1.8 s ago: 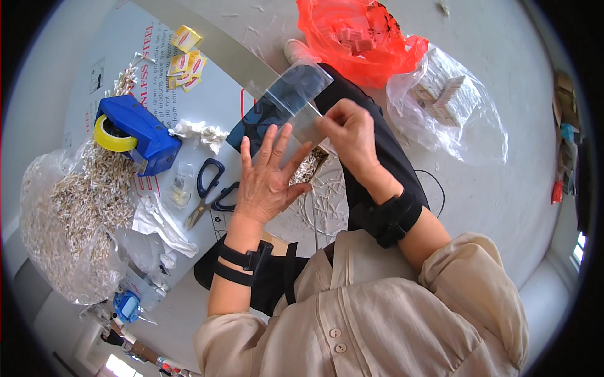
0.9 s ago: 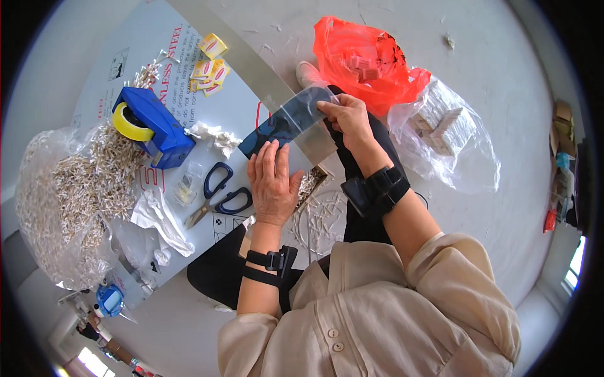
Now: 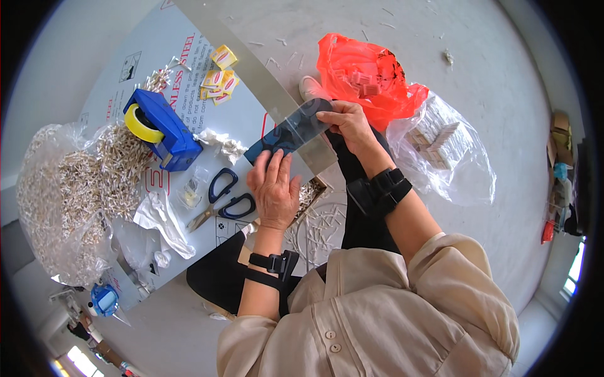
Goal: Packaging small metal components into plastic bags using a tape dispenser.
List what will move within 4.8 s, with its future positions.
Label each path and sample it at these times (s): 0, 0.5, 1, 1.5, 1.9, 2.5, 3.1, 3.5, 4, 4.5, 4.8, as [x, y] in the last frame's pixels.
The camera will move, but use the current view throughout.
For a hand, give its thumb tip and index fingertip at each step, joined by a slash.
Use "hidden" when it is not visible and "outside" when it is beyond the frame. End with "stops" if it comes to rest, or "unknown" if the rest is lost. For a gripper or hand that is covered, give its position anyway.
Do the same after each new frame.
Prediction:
strip of clear tape: hidden hidden hidden hidden hidden hidden [167, 140] [184, 177] [194, 189] [202, 190] [196, 189]
left hand: [299, 176]/[288, 156] [300, 175]/[288, 157] [301, 175]/[288, 156] [296, 176]/[284, 157] [256, 189]/[241, 176] [159, 167]/[156, 156] [181, 163]/[173, 152] [182, 161]/[173, 152] [181, 161]/[172, 151] [181, 161]/[172, 151] [173, 163]/[166, 157]
right hand: [319, 113]/[322, 114] [320, 114]/[325, 113] [314, 118]/[317, 116] [339, 118]/[344, 108] [303, 202]/[303, 199] [214, 172]/[220, 171] [165, 144]/[172, 142] [193, 185]/[199, 187] [213, 209]/[219, 212] [216, 218]/[220, 220] [226, 213]/[232, 217]

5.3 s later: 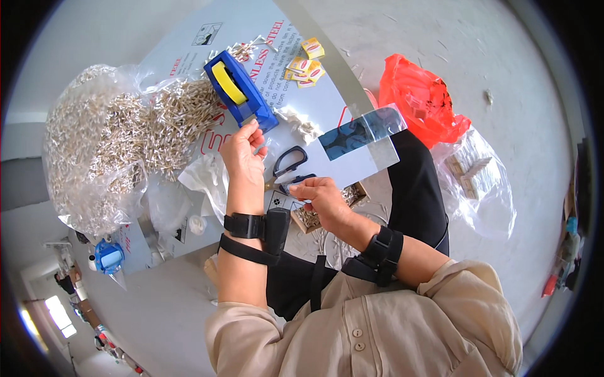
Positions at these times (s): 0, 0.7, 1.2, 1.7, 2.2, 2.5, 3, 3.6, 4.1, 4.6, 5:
strip of clear tape: [273, 158] [287, 164] [350, 148] [355, 142] stops
left hand: [255, 119]/[254, 125] [266, 125]/[261, 125] [335, 111]/[331, 110] [338, 108]/[334, 106] [340, 108]/[336, 103] [339, 108]/[336, 105] stops
right hand: [289, 186]/[293, 194] [303, 198]/[308, 202] [362, 180]/[366, 183] [365, 170]/[380, 179] [364, 167]/[378, 174] [363, 168]/[375, 175] stops

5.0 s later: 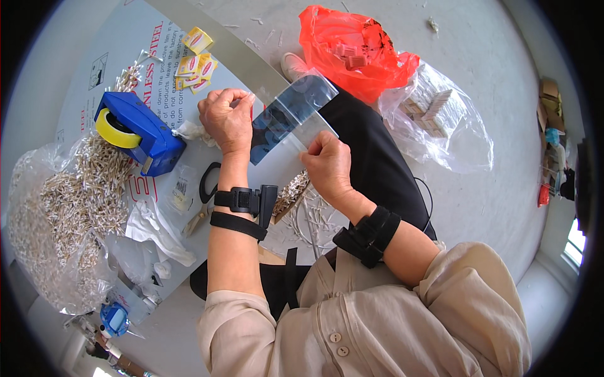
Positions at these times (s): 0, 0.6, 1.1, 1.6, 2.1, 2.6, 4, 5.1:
strip of clear tape: [280, 123] [280, 123] [285, 128] [286, 130] [291, 138] [290, 133] hidden hidden
left hand: [251, 99]/[246, 98] [247, 97]/[231, 98] [273, 120]/[251, 95] [282, 141]/[256, 98] [290, 171]/[284, 124] [314, 204]/[315, 164] [168, 181]/[155, 175] [253, 131]/[221, 103]
right hand: [306, 155]/[316, 156] [309, 155]/[312, 156] [309, 155]/[313, 155] [308, 154]/[311, 155] [305, 154]/[315, 155] [323, 152]/[335, 155] [150, 147]/[159, 141] [150, 150]/[154, 142]

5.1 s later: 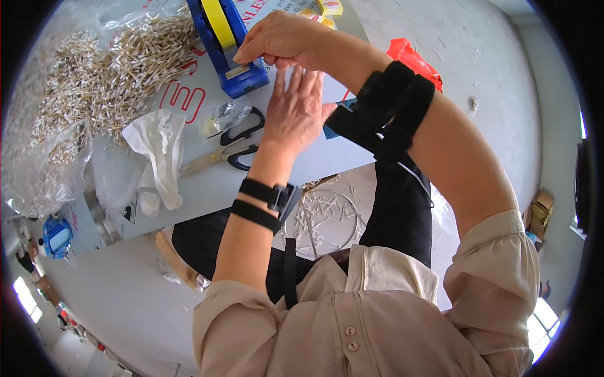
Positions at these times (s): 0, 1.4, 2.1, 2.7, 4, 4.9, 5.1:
large white tissue: [159, 149] [148, 151] [316, 133] [288, 128] [284, 130] [290, 122] [299, 121]
left hand: [329, 109]/[317, 68] [153, 159]/[144, 149] [311, 157]/[320, 133] [271, 152]/[280, 135] [261, 125]/[274, 109] [281, 135]/[283, 122] [297, 143]/[297, 118]
right hand: [234, 62]/[238, 59] [282, 130]/[278, 131] [311, 232]/[313, 229] [339, 164]/[345, 139] [333, 116]/[337, 115] [319, 193]/[327, 190] [326, 199]/[333, 194]

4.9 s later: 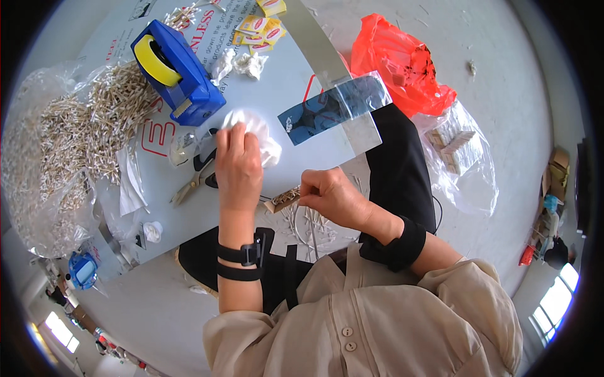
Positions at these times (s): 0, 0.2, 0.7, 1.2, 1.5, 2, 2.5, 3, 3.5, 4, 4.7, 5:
large white tissue: [254, 137] [264, 134] [281, 135] [312, 172] [266, 186] [200, 179] [175, 190] stops
small crumpled tissue wad: [223, 65] [223, 65] [223, 65] [223, 65] [223, 65] [223, 65] [223, 65] [223, 65] [223, 65] [229, 57] [224, 62] [246, 83]
flat white wrapper: [131, 186] [131, 186] [131, 186] [131, 186] [131, 186] [131, 186] [131, 186] [119, 186] [125, 186] [131, 186] stops
left hand: [253, 149]/[252, 136] [272, 153]/[265, 129] [274, 110]/[275, 111] [303, 167]/[306, 162] [263, 178]/[263, 174] [202, 174]/[192, 162] [126, 183]/[120, 183] [116, 187]/[115, 186] [131, 163]/[126, 157] [238, 75]/[238, 65] [221, 64]/[226, 64] [240, 83]/[239, 73]
right hand: [300, 200]/[308, 196] [308, 204]/[315, 198] [312, 201]/[319, 199] [332, 171]/[335, 181] [311, 182]/[306, 186] [226, 192]/[233, 190] [207, 180]/[198, 173] [214, 184]/[216, 181] [238, 170]/[239, 169] [288, 159]/[291, 163] [296, 143]/[297, 148] [290, 113]/[285, 106]

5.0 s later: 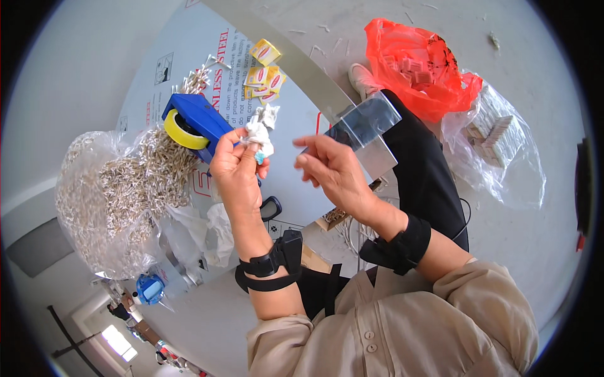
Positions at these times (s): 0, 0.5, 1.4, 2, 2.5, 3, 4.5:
small crumpled tissue wad: [258, 139] [265, 156] [309, 162] [311, 170] [299, 160] [308, 161] [309, 168]
left hand: [253, 140]/[251, 130] [259, 161]/[257, 153] [303, 168]/[306, 157] [302, 168]/[305, 165] [300, 163]/[301, 161] [300, 160]/[302, 159] [300, 166]/[304, 167]
right hand: [298, 159]/[295, 151] [274, 158]/[273, 153] [332, 194]/[324, 170] [333, 197]/[325, 169] [333, 196]/[324, 169] [333, 195]/[323, 171] [340, 202]/[329, 176]

